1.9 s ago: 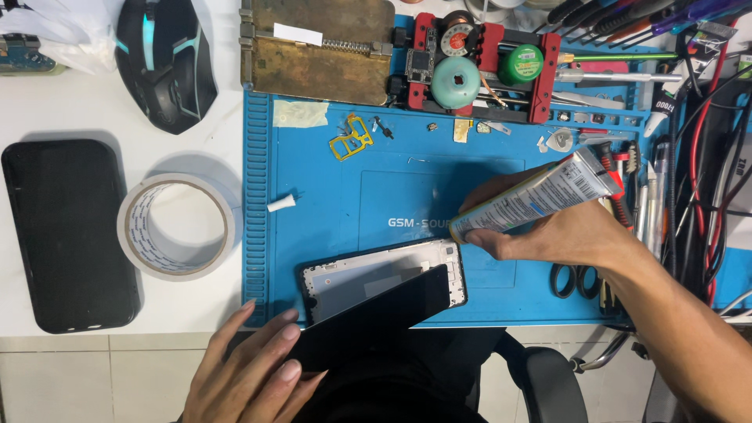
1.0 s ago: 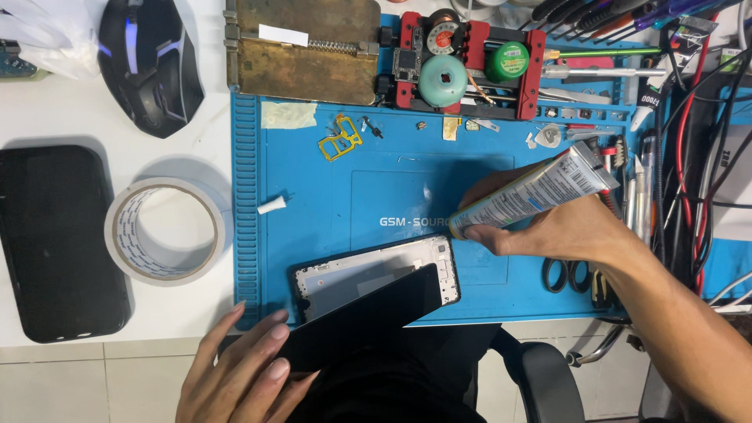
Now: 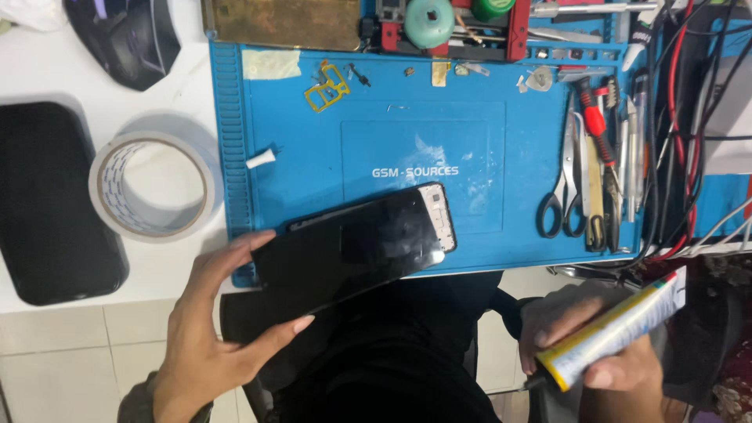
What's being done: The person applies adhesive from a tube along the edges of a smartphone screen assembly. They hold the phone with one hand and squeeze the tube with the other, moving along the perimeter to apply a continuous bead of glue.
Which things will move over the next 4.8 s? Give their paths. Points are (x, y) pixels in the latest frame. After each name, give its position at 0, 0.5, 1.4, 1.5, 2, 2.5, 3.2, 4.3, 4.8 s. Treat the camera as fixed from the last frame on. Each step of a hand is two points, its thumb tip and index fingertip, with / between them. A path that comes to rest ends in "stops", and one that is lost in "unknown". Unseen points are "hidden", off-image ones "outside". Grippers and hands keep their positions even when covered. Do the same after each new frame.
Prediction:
yellow and silver glue tube: (611, 331) (434, 344) (388, 331) (387, 331) (390, 327) (386, 327) (390, 328) (410, 297) (424, 296)
black phone screen panel: (347, 255) (332, 239) (314, 232) (314, 232) (315, 231) (316, 232) stops
open phone body with white interior: (405, 223) (431, 207) (439, 201) stops
left hand: (302, 320)/(252, 241) (288, 299)/(232, 203) (279, 290)/(199, 212) (279, 290)/(199, 211) (281, 292)/(198, 210) stops
right hand: (580, 362)/(542, 324) (380, 336)/(394, 301) (339, 317)/(354, 283) (337, 316)/(353, 282) (335, 306)/(356, 280) (332, 307)/(351, 280) (335, 313)/(356, 282) (345, 305)/(353, 280) (358, 303)/(365, 274)

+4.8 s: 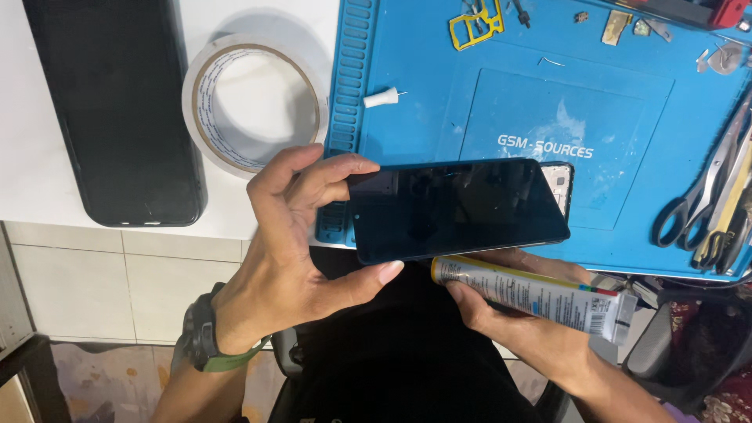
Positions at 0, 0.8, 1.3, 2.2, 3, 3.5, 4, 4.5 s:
yellow and silver glue tube: (531, 295) (526, 296) (552, 300) (505, 341) (519, 335) (511, 339) (510, 338) (525, 337)
right hand: (451, 287)/(458, 256) (447, 291)/(456, 257) (465, 288)/(471, 258) (445, 309)/(470, 285) (453, 304)/(480, 283) (449, 305)/(478, 280) (449, 300)/(478, 280) (463, 298)/(491, 281)

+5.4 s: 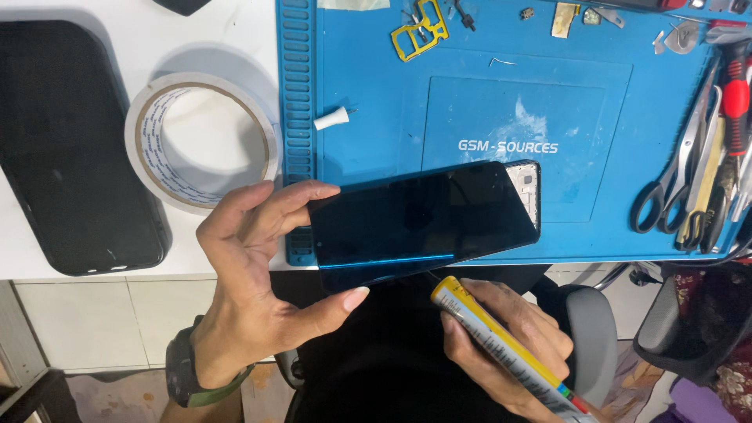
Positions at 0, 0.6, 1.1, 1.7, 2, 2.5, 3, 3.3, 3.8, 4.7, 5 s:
yellow and silver glue tube: (504, 347) (518, 344) (508, 347) (520, 346) (524, 346) (518, 347) (542, 347) (543, 348) (532, 349) (554, 346) (560, 346)
right hand: (441, 312)/(469, 290) (453, 309)/(480, 295) (443, 313)/(472, 290) (454, 308)/(484, 291) (457, 308)/(488, 293) (452, 308)/(480, 286) (471, 305)/(500, 290) (471, 306)/(499, 296) (465, 308)/(497, 288) (485, 300)/(515, 285) (489, 300)/(517, 286)

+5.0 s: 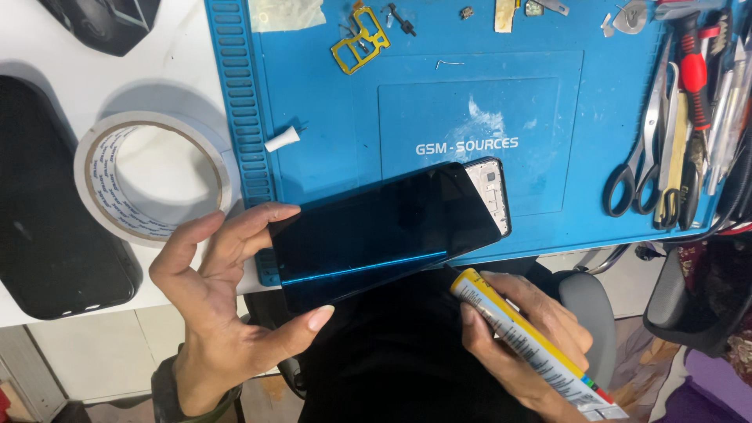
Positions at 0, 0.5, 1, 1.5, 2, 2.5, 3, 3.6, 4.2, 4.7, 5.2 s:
yellow and silver glue tube: (532, 342) (526, 341) (538, 340) (535, 340) (549, 339) (545, 338) (560, 338) (556, 338) (557, 339) (575, 336) (567, 336)
right hand: (461, 301)/(487, 284) (458, 302)/(487, 290) (465, 299)/(495, 282) (465, 300)/(496, 284) (479, 297)/(506, 277) (478, 295)/(505, 276) (488, 296)/(516, 274) (484, 297)/(513, 273) (489, 296)/(515, 274) (503, 291)/(531, 271) (499, 290)/(526, 271)

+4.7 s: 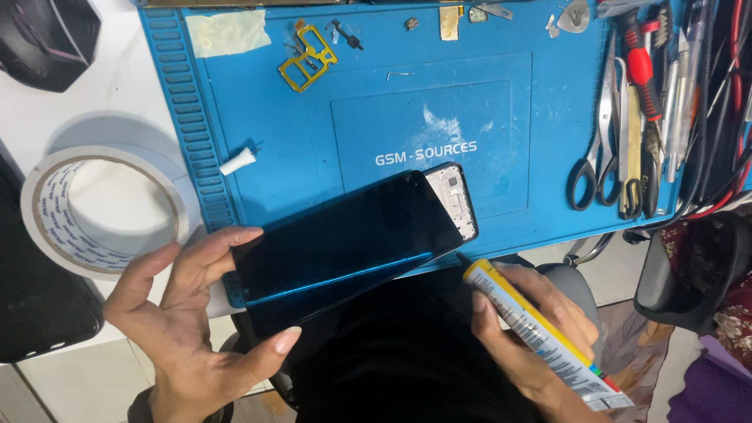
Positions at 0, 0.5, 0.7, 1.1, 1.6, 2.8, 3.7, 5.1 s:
yellow and silver glue tube: (542, 333) (534, 333) (541, 333) (537, 332) (554, 330) (557, 327) (569, 326) (597, 298)
black phone screen panel: (343, 254) (343, 254) (342, 254) (344, 254) (344, 254) (344, 255) (345, 255) (345, 276)
left hand: (298, 324)/(183, 260) (298, 325)/(183, 262) (296, 326)/(182, 266) (298, 325)/(182, 263) (299, 326)/(182, 265) (297, 327)/(182, 264) (299, 326)/(184, 264) (288, 342)/(167, 301)
right hand: (471, 292)/(497, 271) (467, 292)/(492, 270) (473, 291)/(495, 270) (473, 292)/(499, 270) (487, 285)/(510, 267) (492, 280)/(512, 263) (504, 274)/(519, 260) (568, 322)/(539, 297)

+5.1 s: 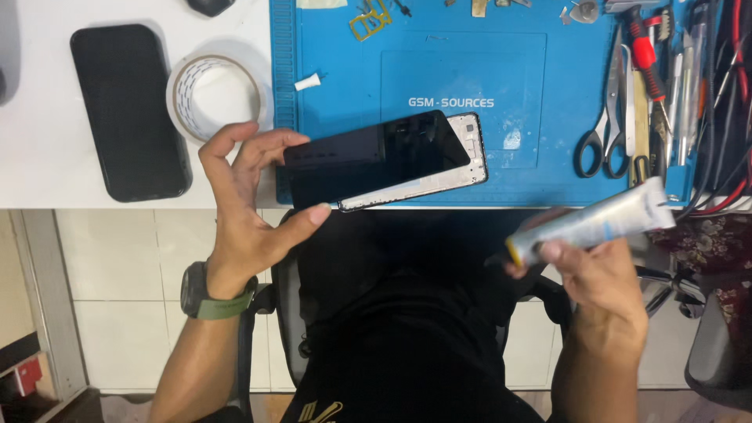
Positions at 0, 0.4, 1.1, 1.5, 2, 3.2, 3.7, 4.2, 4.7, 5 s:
yellow and silver glue tube: (587, 224) (667, 186) (570, 104) (499, 263) (422, 220) (417, 213) stops
black phone screen panel: (376, 159) (369, 161) (364, 152) (342, 138) (308, 106) (303, 103) (301, 105) (294, 106) stops
left hand: (324, 206)/(256, 136) (317, 201)/(251, 137) (311, 185)/(247, 127) (306, 170)/(254, 110) (286, 141)/(249, 73) (281, 140)/(243, 74) (278, 141)/(245, 76) (273, 141)/(245, 76) stops
right hand: (559, 243)/(538, 229) (597, 218)/(587, 193) (539, 134)/(576, 146) (455, 260)/(480, 222) (392, 215)/(408, 183) (383, 203)/(399, 177) (379, 200)/(393, 177) (375, 200)/(389, 178) (375, 198)/(388, 178) (375, 204)/(385, 180)

